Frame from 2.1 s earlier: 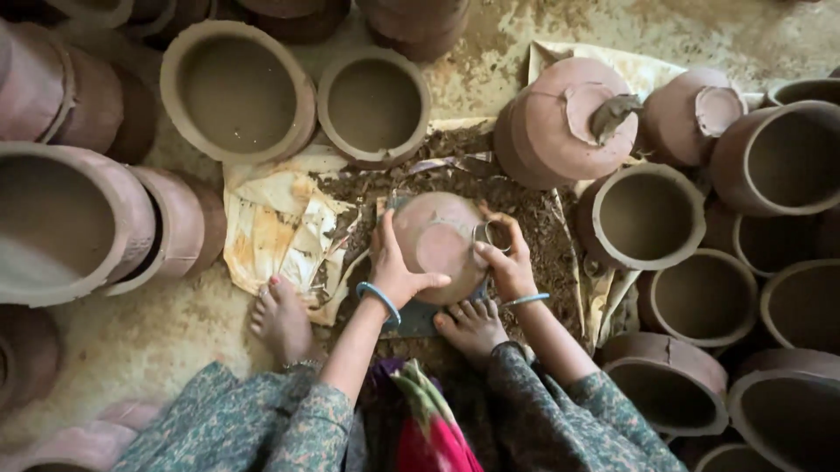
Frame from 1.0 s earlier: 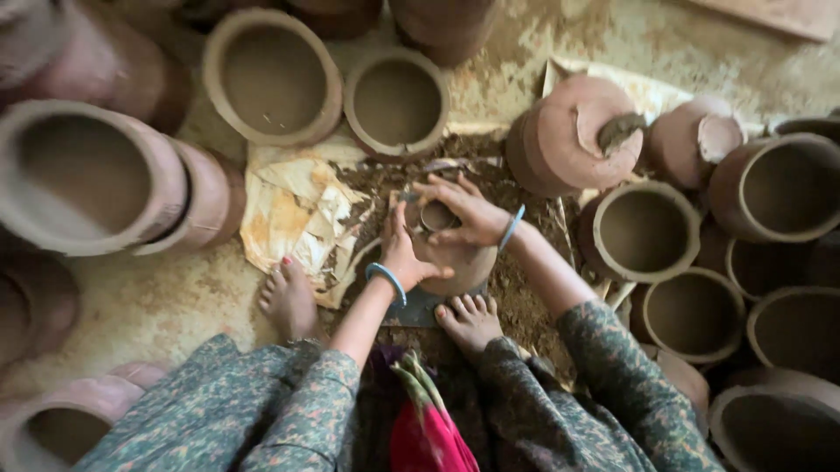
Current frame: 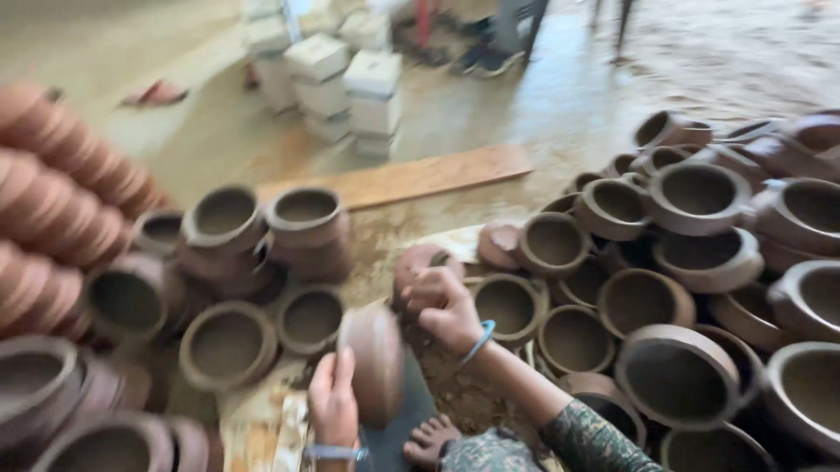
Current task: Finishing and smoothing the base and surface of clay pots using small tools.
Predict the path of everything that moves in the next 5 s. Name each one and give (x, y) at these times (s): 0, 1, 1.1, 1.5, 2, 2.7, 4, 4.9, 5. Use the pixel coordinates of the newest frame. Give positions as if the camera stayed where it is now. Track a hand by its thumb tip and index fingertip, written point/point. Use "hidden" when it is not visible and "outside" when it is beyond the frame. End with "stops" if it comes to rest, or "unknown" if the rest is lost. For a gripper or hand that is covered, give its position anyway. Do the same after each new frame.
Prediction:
small round clay pot: (371, 363) (403, 315) (396, 319) (396, 320) (401, 323) (395, 318) (374, 335) (364, 328) (362, 331)
metal ring scraper: hidden (409, 261) (404, 283) (453, 329) (433, 262) (466, 292) (429, 305) (421, 317) (419, 319)
left hand: (343, 356)/(355, 367) (349, 330)/(361, 308) (344, 334)/(354, 311) (336, 342)/(353, 313) (345, 350)/(360, 317) (330, 346)/(348, 316) (308, 371)/(329, 331) (310, 375)/(321, 337) (322, 371)/(321, 341)
right hand: (422, 321)/(419, 287) (394, 284)/(400, 249) (392, 311)/(394, 265) (458, 363)/(435, 305) (418, 278)/(422, 257) (462, 318)/(455, 270) (433, 334)/(411, 277) (416, 339)/(411, 291) (411, 340)/(408, 299)

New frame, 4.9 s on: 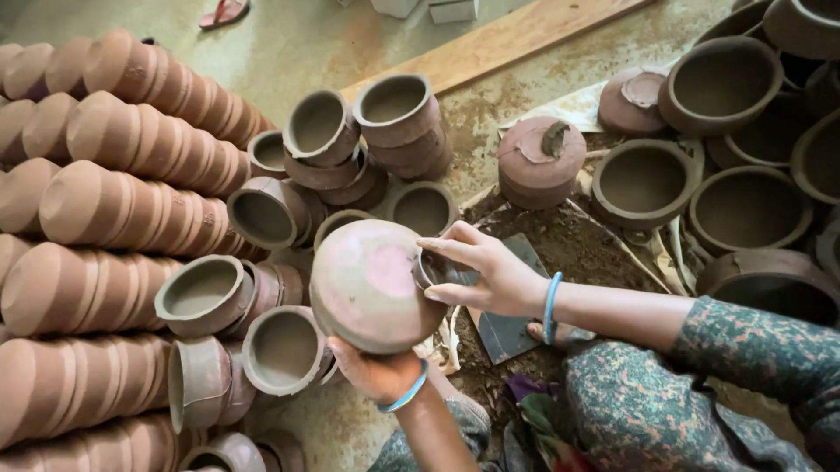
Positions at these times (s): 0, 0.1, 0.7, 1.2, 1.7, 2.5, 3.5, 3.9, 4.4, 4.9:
small round clay pot: (378, 286) (375, 292) (406, 291) (384, 294) (393, 313) (375, 302) (390, 300) (388, 303) (378, 300) (384, 290)
metal ring scraper: (434, 269) (434, 269) (413, 220) (468, 250) (390, 268) (405, 243) (396, 237) (438, 310) (441, 292) (423, 330)
left hand: (329, 348)/(336, 303) (339, 344)/(335, 308) (344, 329)/(349, 307) (331, 339)/(331, 306) (325, 344)/(342, 303) (311, 361)/(326, 313) (330, 339)/(336, 310) (328, 344)/(342, 304) (325, 351)/(333, 311) (326, 337)/(343, 296)
right hand: (434, 295)/(418, 241) (429, 295)/(417, 248) (403, 244)/(399, 199) (474, 286)/(446, 236) (402, 310)/(358, 258) (403, 280)/(383, 225) (393, 265)/(383, 215) (449, 338)/(412, 285) (439, 323)/(430, 262) (442, 349)/(402, 332)

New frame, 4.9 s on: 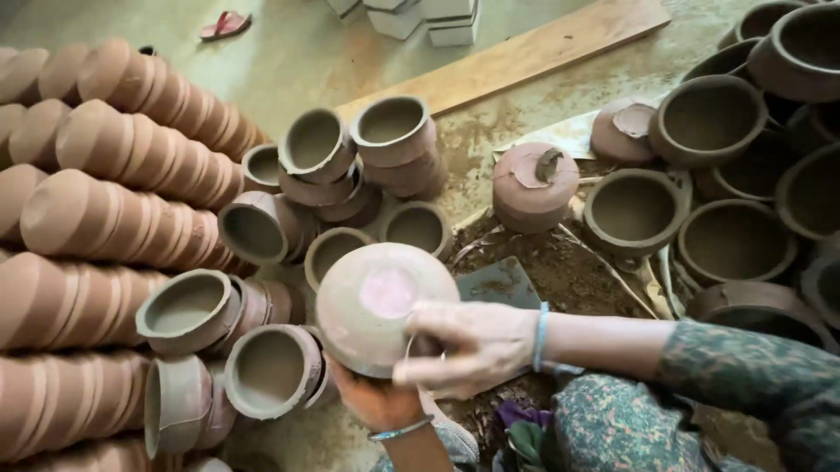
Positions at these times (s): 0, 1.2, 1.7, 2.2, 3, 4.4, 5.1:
small round clay pot: (386, 308) hidden hidden (450, 309) (481, 300) (481, 300) (480, 309)
metal ring scraper: (424, 350) (394, 188) hidden hidden (544, 341) (583, 278) (461, 278)
right hand: (443, 370)/(403, 351) (388, 202)/(396, 180) (491, 347)/(472, 317) (489, 367)/(481, 365) (548, 335)/(534, 325) (590, 284)/(587, 266) (457, 294)/(461, 261)

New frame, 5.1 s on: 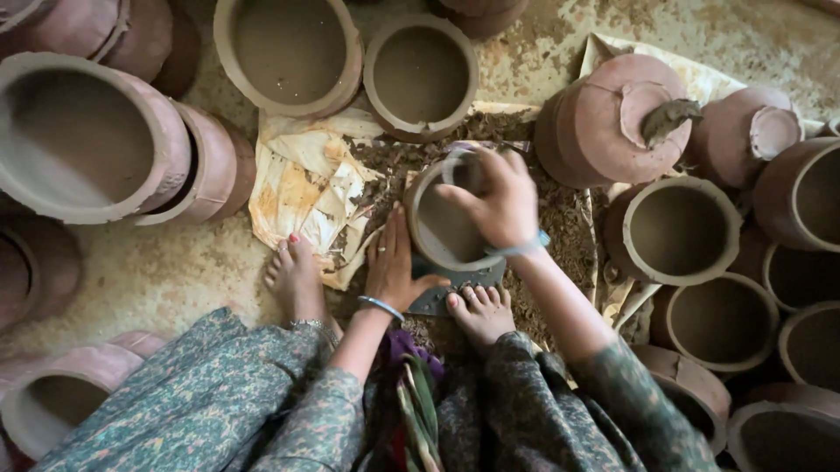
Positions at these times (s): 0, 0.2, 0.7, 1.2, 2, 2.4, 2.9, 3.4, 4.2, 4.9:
small round clay pot: (455, 216) (461, 205) (465, 208) (476, 205) (476, 203) (463, 203) (460, 218) (461, 218) (468, 216) (462, 222)
metal ring scraper: (465, 170) (409, 207) (562, 210) (537, 219) (532, 240) (564, 252) (453, 150) (492, 164) (540, 205) (525, 246)
left hand: (450, 285)/(398, 210) (439, 261)/(396, 204) (446, 272)/(410, 200) (479, 273)/(461, 264) (483, 259)/(478, 262) (434, 250)/(435, 254) (465, 275)/(456, 270) (460, 272)/(457, 273) (465, 270)/(461, 270) (472, 271)/(466, 275)
right hand: (447, 190)/(480, 148) (393, 224)/(416, 178) (548, 238)/(557, 187) (531, 241)/(546, 209) (524, 257)/(535, 229) (557, 276)/(570, 234) (459, 311)/(451, 296) (458, 314)/(452, 299) (545, 221)/(552, 183) (523, 266)/(530, 230)

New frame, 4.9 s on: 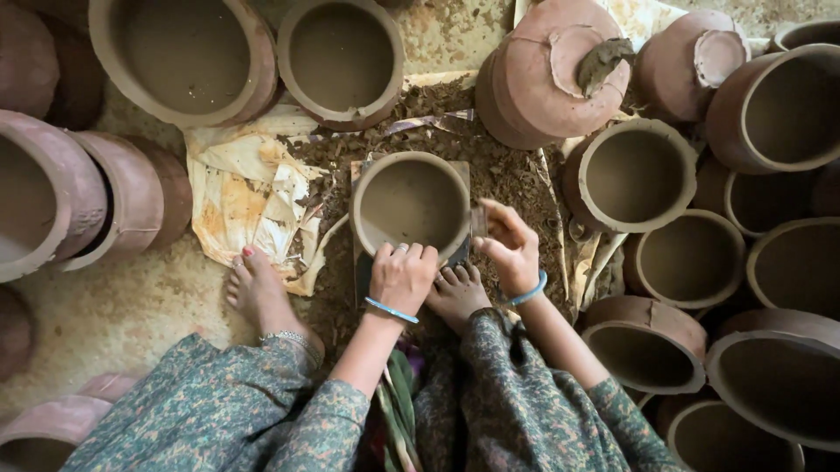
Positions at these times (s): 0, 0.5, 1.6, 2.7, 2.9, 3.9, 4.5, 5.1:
small round clay pot: (411, 208) (414, 213) (412, 208) (408, 192) stops
metal ring scraper: (479, 223) (511, 230) (477, 206) (500, 237) (496, 249) (439, 147) (458, 167) (493, 217)
left hand: (430, 257)/(425, 262) (465, 223)/(473, 168) (411, 262)/(405, 264) (460, 235)/(442, 228) (476, 251)/(473, 206) (417, 253)/(406, 250) (414, 248)/(408, 250) (416, 246)/(411, 248)
right hand: (480, 244)/(482, 204) (516, 242)/(521, 210) (474, 228)/(482, 186) (498, 253)/(507, 220) (512, 251)/(499, 238) (435, 170)/(428, 117) (456, 191)/(457, 132) (482, 234)/(489, 187)

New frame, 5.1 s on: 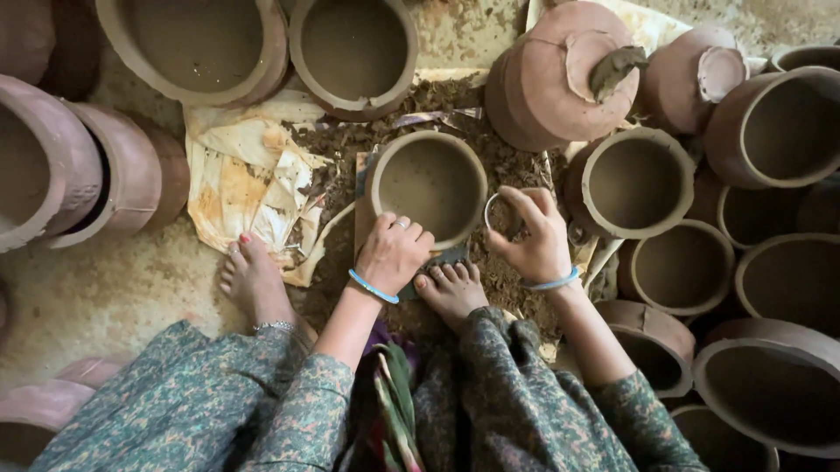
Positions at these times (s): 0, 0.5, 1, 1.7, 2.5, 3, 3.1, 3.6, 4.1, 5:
small round clay pot: (427, 189) (427, 185) (430, 187) (429, 184) (425, 187) (405, 187) stops
metal ring scraper: (505, 216) (469, 157) (511, 222) (486, 139) (495, 195) (523, 196) (511, 179) (463, 145) (437, 162) (463, 166)
left hand: (425, 243)/(420, 245) (425, 245)/(420, 245) (432, 244)/(426, 244) (468, 225)/(473, 189) (463, 224)/(468, 190) (402, 238)/(404, 241) (425, 266)/(423, 223) (446, 224)/(450, 184) (423, 261)/(412, 230) (412, 247)/(403, 248)
right hand: (493, 233)/(503, 187) (460, 182)/(465, 126) (502, 239)/(505, 205) (495, 156)/(480, 123) (506, 219)/(495, 181) (526, 217)/(525, 180) (518, 201)/(516, 162) (475, 169)/(460, 129) (432, 183)/(426, 122) (458, 189)/(453, 136)

